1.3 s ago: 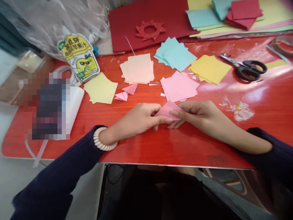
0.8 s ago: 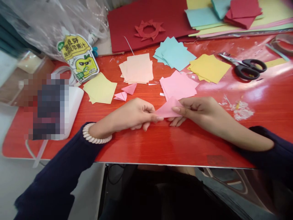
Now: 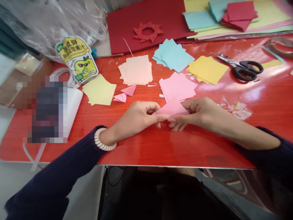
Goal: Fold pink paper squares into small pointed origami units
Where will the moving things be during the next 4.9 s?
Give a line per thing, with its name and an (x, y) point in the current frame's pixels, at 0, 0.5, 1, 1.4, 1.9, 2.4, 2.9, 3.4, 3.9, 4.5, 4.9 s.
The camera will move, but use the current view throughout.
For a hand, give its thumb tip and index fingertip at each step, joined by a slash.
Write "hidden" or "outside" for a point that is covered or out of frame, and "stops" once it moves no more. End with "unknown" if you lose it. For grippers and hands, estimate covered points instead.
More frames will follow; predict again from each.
pink origami paper sheet: (172, 108) (170, 109) (168, 108) (185, 72) (154, 91) (165, 85) (168, 88) (168, 94) (171, 105) (172, 93) (171, 93)
left hand: (172, 117)/(160, 123) (169, 117)/(157, 127) (167, 119)/(154, 126) (175, 109)/(165, 100) (169, 101)/(157, 107) (96, 47)/(99, 69) (148, 87)/(153, 71) (149, 99)/(163, 76) (155, 118)/(152, 123) (155, 117)/(167, 120) (158, 110)/(160, 108)
right hand: (168, 121)/(169, 123) (176, 119)/(184, 124) (184, 114)/(184, 119) (187, 91)/(188, 103) (169, 108)/(172, 114) (174, 101)/(177, 108) (179, 94)/(175, 106) (167, 110)/(172, 119) (173, 108)/(176, 116) (177, 98)/(172, 105) (173, 100)/(169, 103)

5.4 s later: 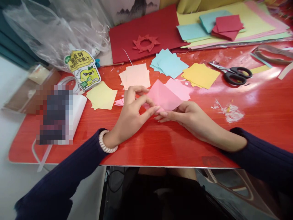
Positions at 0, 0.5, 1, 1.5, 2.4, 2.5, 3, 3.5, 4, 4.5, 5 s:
pink origami paper sheet: (163, 98) (162, 98) (160, 98) (160, 108) (159, 118) stops
left hand: (157, 108)/(152, 108) (163, 112)/(155, 107) (159, 107)/(148, 89) (160, 118)/(158, 95) (152, 131)/(153, 129) (153, 130)/(153, 131) (157, 124)/(152, 129) (156, 124)/(152, 129) (156, 124)/(152, 129) (156, 124)/(152, 127) (156, 124)/(153, 125)
right hand: (159, 113)/(158, 117) (161, 109)/(161, 117) (159, 112)/(161, 121) (166, 107)/(170, 107) (171, 129)/(167, 129) (170, 129)/(167, 131) (166, 126)/(166, 128) (166, 125)/(168, 128) (166, 124)/(170, 128) (165, 123)/(170, 123) (159, 124)/(168, 121)

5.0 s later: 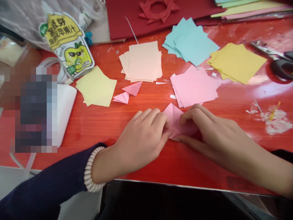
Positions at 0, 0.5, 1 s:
left hand: (168, 130)/(164, 131) (170, 133)/(163, 131) (164, 147)/(170, 142)
right hand: (174, 133)/(185, 128) (180, 130)/(187, 129) (177, 135)/(186, 130)

